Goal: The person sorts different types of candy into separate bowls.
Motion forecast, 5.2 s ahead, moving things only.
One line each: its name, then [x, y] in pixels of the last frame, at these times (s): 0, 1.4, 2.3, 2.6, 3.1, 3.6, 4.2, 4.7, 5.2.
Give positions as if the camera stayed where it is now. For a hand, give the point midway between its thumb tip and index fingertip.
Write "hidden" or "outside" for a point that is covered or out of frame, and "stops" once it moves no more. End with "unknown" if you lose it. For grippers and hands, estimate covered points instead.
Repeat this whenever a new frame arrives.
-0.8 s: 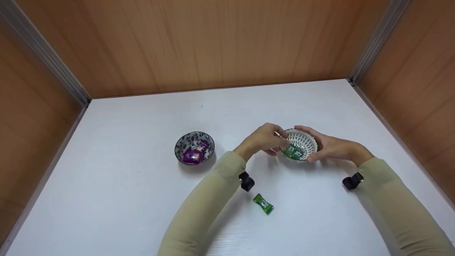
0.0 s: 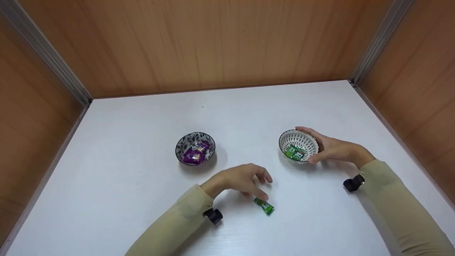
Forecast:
green wrapped candy: [264, 206] [268, 201] [274, 190] [275, 187] [280, 180] [289, 181] [293, 168] [289, 149] [288, 138]
left hand: [266, 191] [265, 208] [269, 197] [270, 194] [276, 186] [286, 185] [291, 170] [288, 151] [288, 139]

